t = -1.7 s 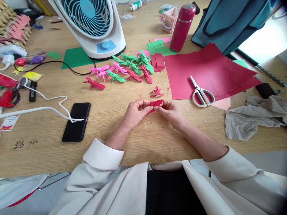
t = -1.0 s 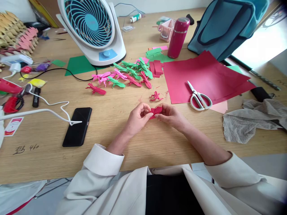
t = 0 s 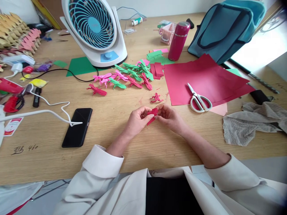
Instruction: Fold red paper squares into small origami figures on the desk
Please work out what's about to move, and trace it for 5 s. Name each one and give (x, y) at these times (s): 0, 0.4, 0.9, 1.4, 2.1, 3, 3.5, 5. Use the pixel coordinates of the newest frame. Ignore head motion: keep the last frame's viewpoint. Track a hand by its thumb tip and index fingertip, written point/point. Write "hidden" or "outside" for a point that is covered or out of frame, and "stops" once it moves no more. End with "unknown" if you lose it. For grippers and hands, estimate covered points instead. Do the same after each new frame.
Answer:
right hand: (154, 117)/(155, 112) (154, 116)/(155, 113) (155, 115)/(157, 112) (155, 115)/(157, 114) (157, 114)/(157, 114) (159, 115)/(154, 115) (157, 115)/(154, 115) (157, 113)/(161, 109)

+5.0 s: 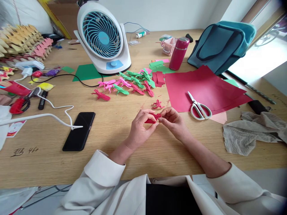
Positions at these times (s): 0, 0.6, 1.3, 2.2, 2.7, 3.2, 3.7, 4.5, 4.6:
left hand: (157, 122)/(156, 122) (157, 122)/(156, 123) (156, 122)/(155, 121) (155, 118)/(153, 117) (156, 118)/(153, 119) (154, 118)/(153, 118) (156, 120)/(154, 118) (156, 121)/(155, 120) (156, 121)/(155, 120)
right hand: (159, 119)/(163, 116) (159, 119)/(162, 112) (160, 118)/(163, 112) (156, 119)/(158, 121) (154, 121)/(157, 121) (156, 119)/(159, 120) (160, 122)/(159, 123) stops

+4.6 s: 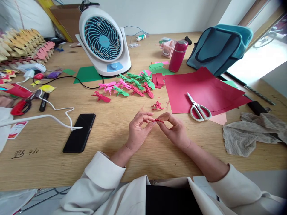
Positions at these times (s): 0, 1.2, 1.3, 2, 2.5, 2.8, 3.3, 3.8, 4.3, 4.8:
left hand: (156, 122)/(155, 122) (152, 118)/(152, 121) (152, 118)/(152, 121) (153, 121)/(157, 119) (153, 121)/(155, 122) (155, 122)/(157, 121) (154, 122)/(156, 121) (155, 123)/(153, 126) (153, 122)/(153, 126) (150, 116)/(154, 116)

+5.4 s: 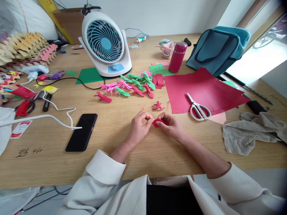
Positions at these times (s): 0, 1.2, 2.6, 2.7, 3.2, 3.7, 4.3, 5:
left hand: (153, 119)/(153, 122) (154, 117)/(154, 119) (155, 120)/(155, 124) (155, 120)/(155, 124) (153, 121)/(153, 115) (152, 124)/(157, 109) (156, 121)/(153, 120) (157, 120)/(154, 119)
right hand: (156, 122)/(158, 122) (160, 120)/(158, 119) (157, 118)/(160, 119) (157, 118)/(160, 119) (159, 118)/(160, 116) (159, 118)/(161, 116) (158, 121)/(157, 122) (158, 126)/(157, 122)

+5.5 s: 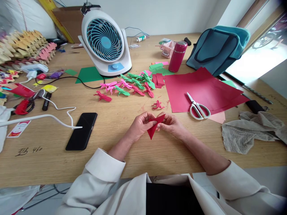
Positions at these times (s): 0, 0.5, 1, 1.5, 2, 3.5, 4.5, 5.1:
left hand: (159, 121)/(155, 119) (156, 120)/(153, 119) (156, 122)/(155, 115) (155, 123)/(156, 114) (154, 127)/(158, 113) (152, 123)/(156, 117) (156, 124)/(157, 120) (155, 120)/(157, 120)
right hand: (158, 126)/(158, 124) (159, 123)/(159, 114) (161, 124)/(157, 124) (161, 124)/(158, 125) (163, 123)/(160, 126) (165, 119)/(164, 120) (165, 119)/(162, 122) (158, 120)/(157, 120)

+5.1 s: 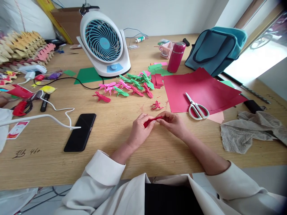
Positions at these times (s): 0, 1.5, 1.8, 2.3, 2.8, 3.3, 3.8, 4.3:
right hand: (157, 120)/(156, 120) (158, 119)/(158, 120) (155, 122)/(157, 119) (154, 124)/(155, 119) (154, 122)/(155, 120) (153, 125)/(154, 121) (157, 123)/(154, 120) (157, 118)/(156, 119)

